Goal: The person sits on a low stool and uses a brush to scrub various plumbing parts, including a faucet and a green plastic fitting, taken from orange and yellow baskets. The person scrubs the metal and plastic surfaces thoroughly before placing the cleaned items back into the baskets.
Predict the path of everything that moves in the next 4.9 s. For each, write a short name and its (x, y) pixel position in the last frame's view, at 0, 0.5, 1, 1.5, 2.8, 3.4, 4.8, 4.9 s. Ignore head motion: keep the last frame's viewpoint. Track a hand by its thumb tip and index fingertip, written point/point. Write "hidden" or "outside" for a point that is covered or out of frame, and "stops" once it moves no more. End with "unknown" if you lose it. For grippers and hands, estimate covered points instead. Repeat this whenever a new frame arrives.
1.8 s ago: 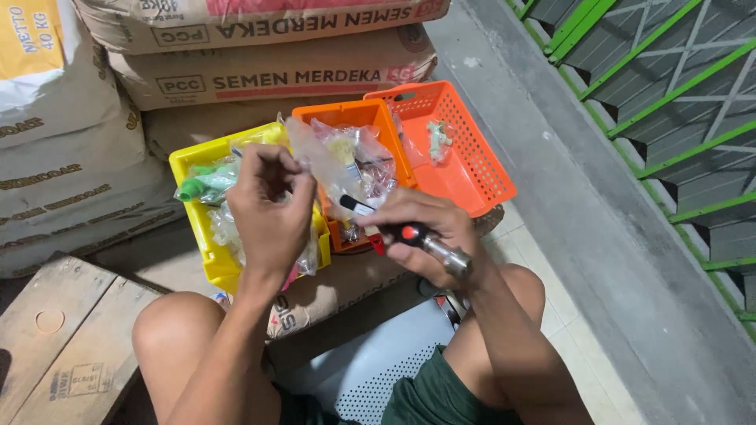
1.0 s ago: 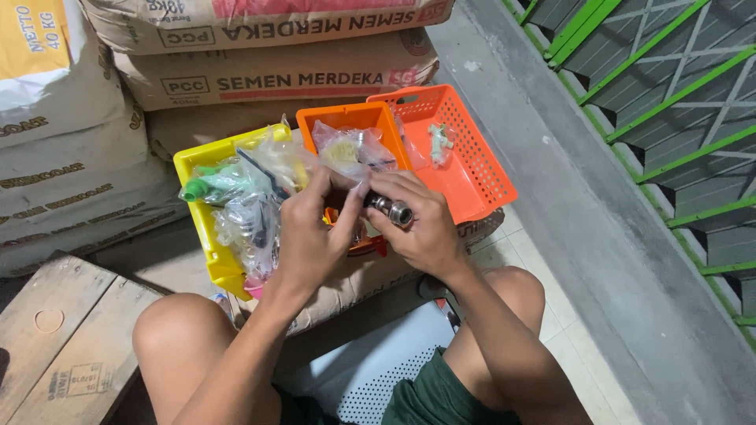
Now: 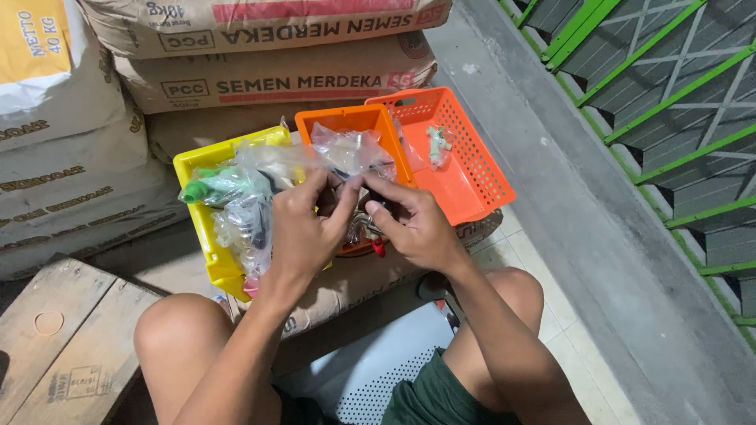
metal faucet with black lever handle: (376, 213) (387, 195) (386, 190) (386, 193) (373, 218) (364, 239) (364, 263) (363, 278)
clear plastic bag: (310, 162) (331, 156) (351, 165) (350, 187) (377, 218) (366, 237) (359, 255) (360, 270)
left hand: (359, 179)/(346, 202) (334, 183)/(327, 178) (355, 199)/(356, 180) (341, 185)/(334, 166) (338, 193)/(345, 173) (348, 211)/(352, 178) (345, 257)/(362, 235) (341, 264)/(358, 257)
right hand: (371, 205)/(359, 172) (386, 206)/(373, 167) (366, 199)/(372, 157) (372, 206)/(367, 170) (389, 225)/(386, 211) (384, 225)/(400, 162) (397, 248)/(385, 256) (406, 263)/(389, 268)

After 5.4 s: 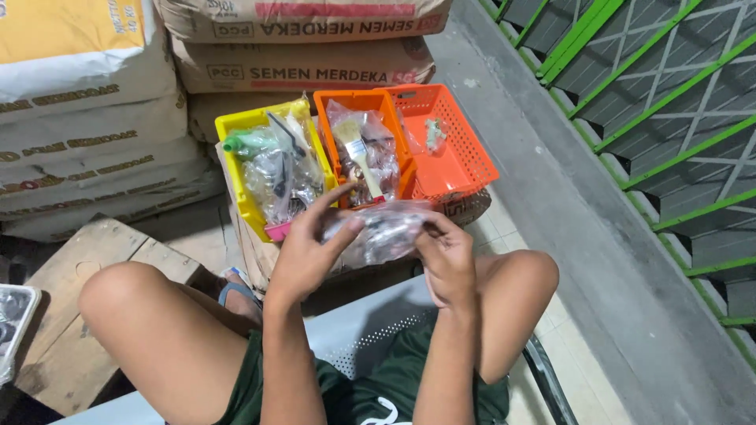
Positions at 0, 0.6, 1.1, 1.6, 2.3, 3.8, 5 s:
metal faucet with black lever handle: (382, 235) (370, 228) (366, 229) (351, 224) (357, 211) (372, 143) (370, 156)
clear plastic bag: (378, 234) (359, 226) (355, 228) (340, 221) (348, 207) (371, 141) (364, 170)
left hand: (365, 216)/(353, 179) (315, 229)/(324, 216) (318, 229)/(310, 215) (337, 223)/(352, 226) (371, 225)/(378, 234) (352, 120)/(362, 122) (364, 146)/(366, 141)
right hand: (414, 227)/(410, 217) (416, 225)/(411, 215) (395, 234)/(396, 221) (371, 236)/(379, 226) (363, 228)/(363, 216) (388, 120)/(385, 120) (368, 155)/(362, 135)

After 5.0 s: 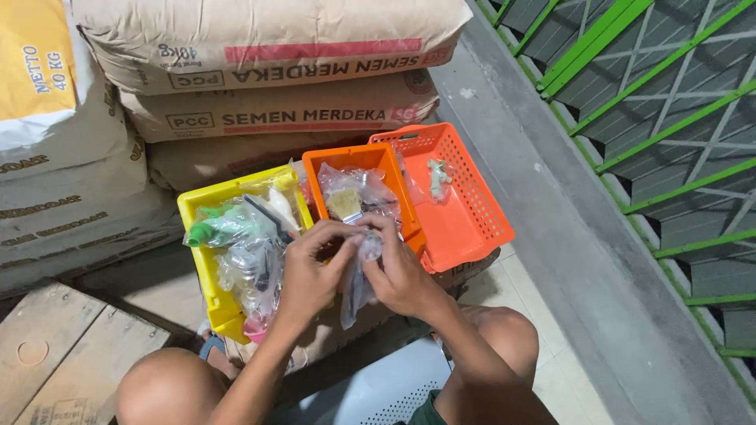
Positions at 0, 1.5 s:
metal faucet with black lever handle: (367, 253) (343, 253)
clear plastic bag: (360, 272) (337, 262)
left hand: (359, 240)/(362, 232) (329, 234)/(334, 217)
right hand: (365, 251)/(356, 227) (347, 258)/(338, 223)

